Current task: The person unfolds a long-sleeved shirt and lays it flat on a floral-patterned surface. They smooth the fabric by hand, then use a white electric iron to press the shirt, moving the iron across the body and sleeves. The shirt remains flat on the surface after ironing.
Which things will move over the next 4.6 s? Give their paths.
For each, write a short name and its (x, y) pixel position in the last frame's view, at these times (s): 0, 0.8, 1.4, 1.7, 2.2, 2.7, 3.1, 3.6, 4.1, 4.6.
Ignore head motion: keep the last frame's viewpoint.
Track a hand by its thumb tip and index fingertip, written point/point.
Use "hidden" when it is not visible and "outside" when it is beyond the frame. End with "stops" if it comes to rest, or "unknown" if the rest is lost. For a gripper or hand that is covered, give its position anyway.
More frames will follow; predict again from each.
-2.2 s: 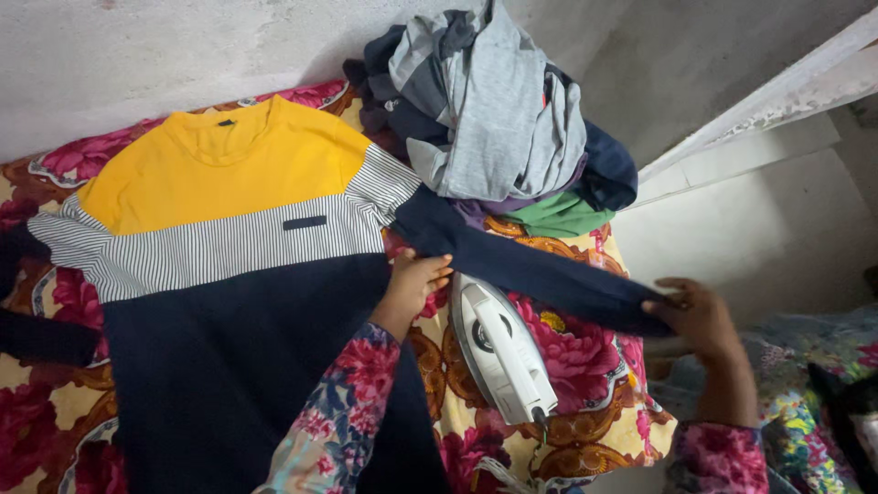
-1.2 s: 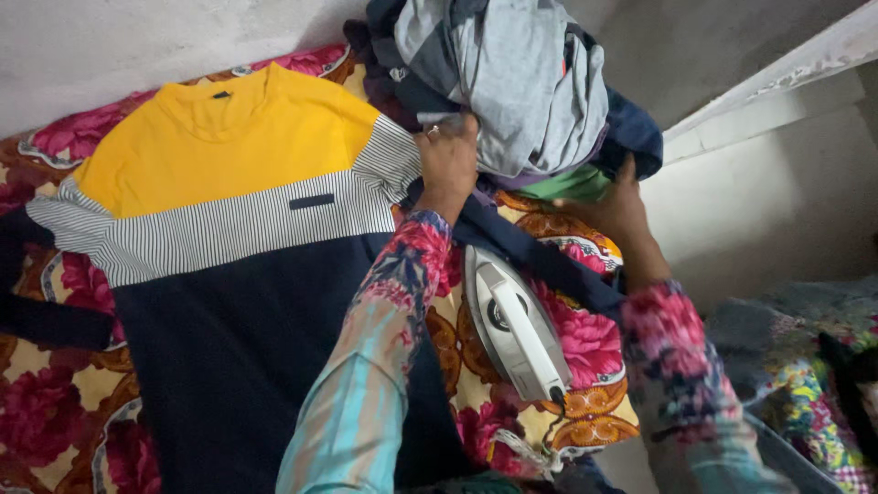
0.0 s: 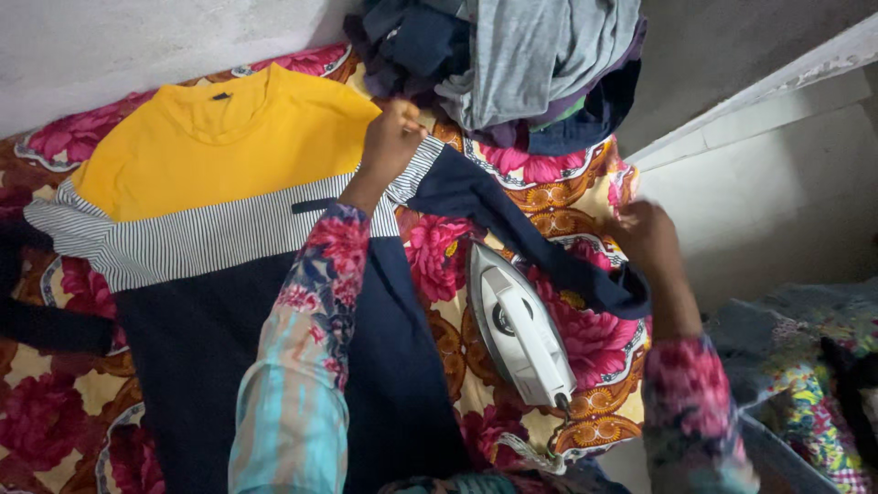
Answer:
yellow, striped and navy long-sleeved shirt: (247, 281) (253, 282) (263, 280) (264, 275) (264, 267) (257, 265) (256, 262) (264, 267) (269, 260) (269, 275)
left hand: (423, 131)/(413, 113) (447, 193)/(420, 142) (477, 161)/(477, 156) (471, 166)/(475, 158) (464, 124)/(456, 125) (411, 93)/(411, 89) (424, 148)/(414, 123) (456, 161)/(429, 120) (475, 151)/(430, 111) (467, 145)/(425, 109)
right hand: (604, 225)/(624, 211) (720, 256)/(729, 268) (557, 197)/(562, 189) (531, 201)/(544, 192) (557, 164)/(566, 164) (556, 162)/(570, 160) (560, 150)/(578, 144) (649, 236)/(649, 240) (730, 219)/(728, 223) (657, 175)/(688, 167)

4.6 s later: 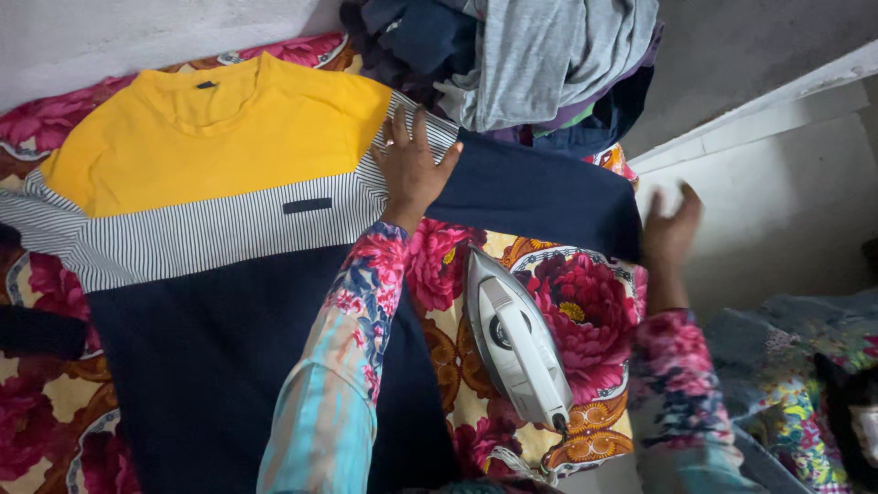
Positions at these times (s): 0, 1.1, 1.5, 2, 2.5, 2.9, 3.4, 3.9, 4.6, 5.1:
yellow, striped and navy long-sleeved shirt: (247, 281) (279, 291) (288, 288) (270, 291) (273, 285) (288, 274) (294, 270) (250, 300) (244, 284) (238, 286)
left hand: (461, 146)/(418, 106) (393, 361)/(383, 326) (325, 415)/(296, 382) (188, 452)/(159, 452) (154, 469)/(139, 480) outside outside (195, 424)/(166, 409) (79, 298)/(77, 289) (6, 314)/(10, 321)
right hand: (656, 185)/(688, 178) (406, 341)/(404, 304) (407, 390)/(432, 348) (413, 401)/(446, 368) (419, 399)/(452, 365) (459, 386)/(483, 375) (484, 402)/(506, 403) (335, 377)/(356, 333) (113, 314)/(124, 300) (59, 272)/(56, 282)

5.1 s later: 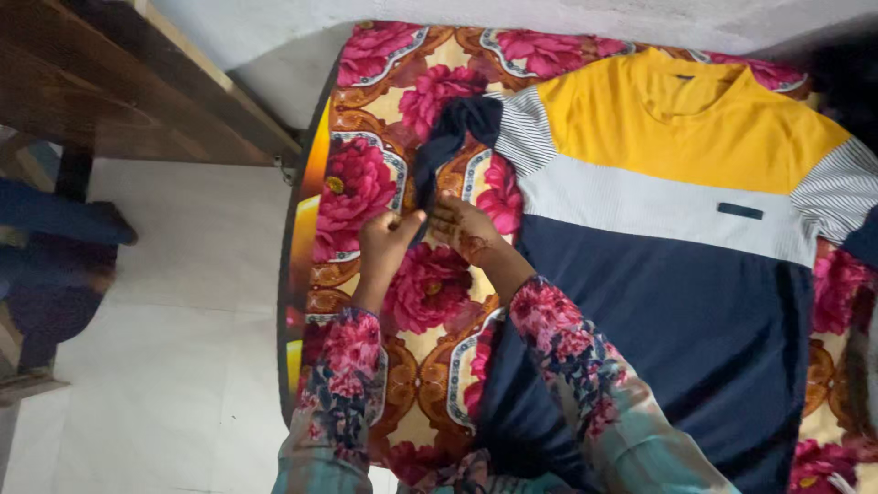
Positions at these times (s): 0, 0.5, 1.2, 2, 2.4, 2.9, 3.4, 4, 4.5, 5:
left hand: (418, 219)/(404, 225) (396, 230)/(395, 237) (391, 221)/(401, 229) (283, 108)/(280, 117) (277, 116)/(279, 125) (278, 199)/(278, 191) (232, 175)/(236, 176) (225, 158)/(224, 159) (281, 160)/(287, 162) (270, 175)/(273, 167)
right hand: (447, 195)/(432, 202) (426, 197)/(437, 201) (435, 183)/(421, 183) (420, 169)/(414, 168) (440, 169)/(430, 181) (412, 183)/(407, 191) (384, 197)/(384, 203) (395, 206)/(396, 200) (483, 117)/(486, 98) (477, 97)/(479, 93)

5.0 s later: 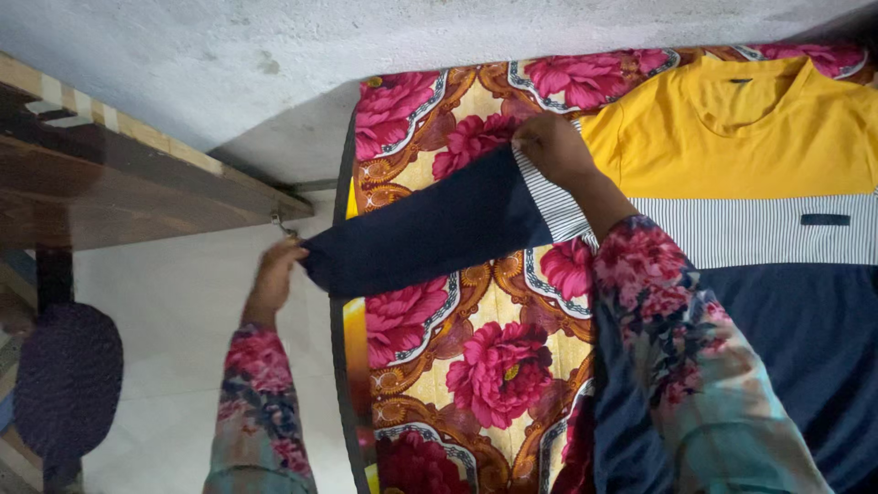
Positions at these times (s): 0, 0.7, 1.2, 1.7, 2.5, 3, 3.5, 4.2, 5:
yellow, striped and navy long-sleeved shirt: (768, 295) (773, 298) (747, 294) (750, 293) (752, 298) (751, 298) (746, 294) (748, 283) (761, 292)
left hand: (299, 253)/(299, 243) (292, 226)/(275, 213) (318, 253)/(336, 252) (328, 247)/(334, 252) (246, 232)/(250, 227) (239, 230)/(229, 215) (272, 259)/(262, 248) (360, 190)/(325, 178) (500, 154)/(494, 130)
right hand: (518, 144)/(519, 138) (502, 151)/(512, 125) (395, 275)/(393, 237) (393, 265)/(384, 250) (387, 245)/(381, 233) (390, 238)/(384, 234) (379, 270)/(371, 251) (489, 270)/(499, 234) (587, 305)/(589, 283)

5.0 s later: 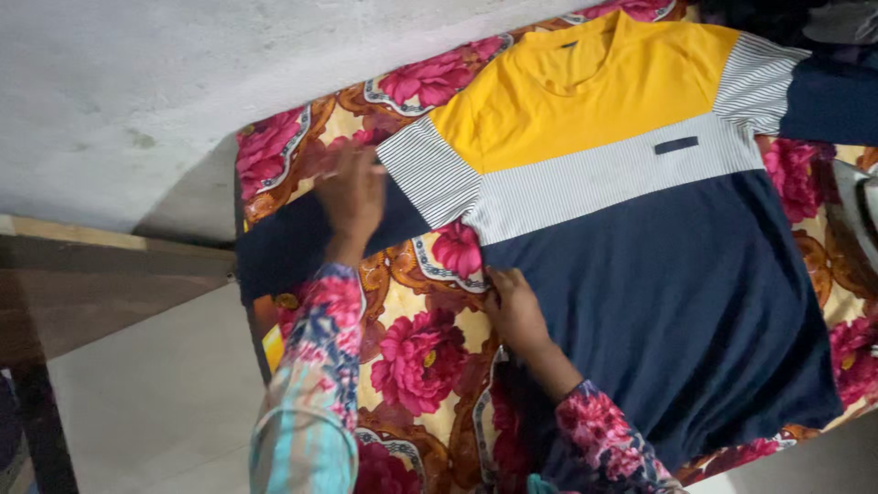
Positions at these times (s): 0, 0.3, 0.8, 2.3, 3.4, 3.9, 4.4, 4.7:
yellow, striped and navy long-sleeved shirt: (634, 239) (644, 235) (629, 235) (666, 218) (680, 225) (646, 228) stops
left hand: (381, 171)/(370, 152) (437, 145)/(406, 122) (456, 141)/(419, 123) (558, 405)/(536, 416) (647, 361)/(601, 344) (578, 288)/(534, 275) (588, 275)/(546, 262) (593, 282)/(550, 270)
right hand: (493, 290)/(490, 269) (491, 298)/(488, 272) (631, 296)/(666, 259) (832, 341)/(807, 344) (743, 334)/(765, 291) (721, 213)/(743, 170) (700, 211)/(717, 170) (707, 213)/(734, 173)

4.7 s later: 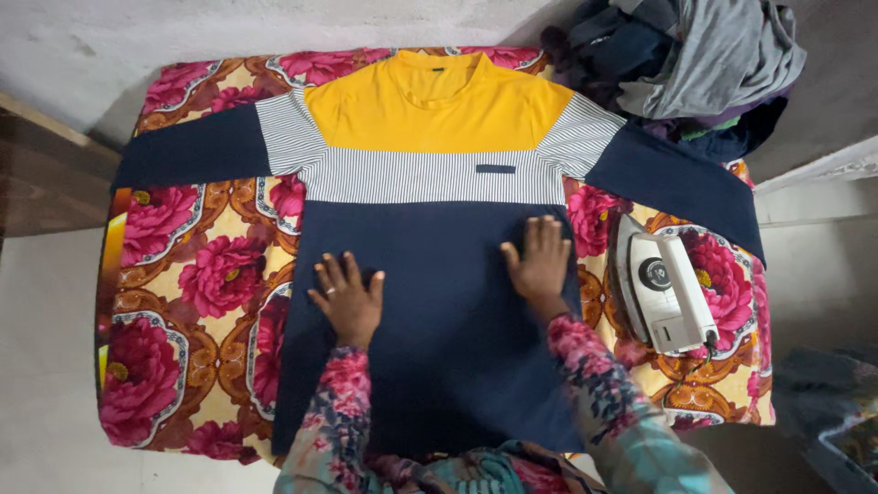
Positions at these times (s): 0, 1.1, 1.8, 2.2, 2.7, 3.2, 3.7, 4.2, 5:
white electric iron: (661, 285) (669, 283) (581, 228) (517, 140) (497, 153) (505, 136) (529, 117) (509, 115) (518, 108)
left hand: (382, 274)/(347, 252) (420, 321)/(400, 288) (424, 318)/(404, 286) (421, 319)/(401, 287) (423, 247)/(403, 218) (427, 239)/(405, 210) stops
right hand: (503, 244)/(536, 215) (676, 295)/(709, 280) (605, 239)/(637, 210) (531, 141)/(551, 127) (506, 154)/(532, 134) (515, 141)/(532, 108) (541, 117)/(560, 85) (522, 116)/(539, 85) (529, 108)/(548, 76)

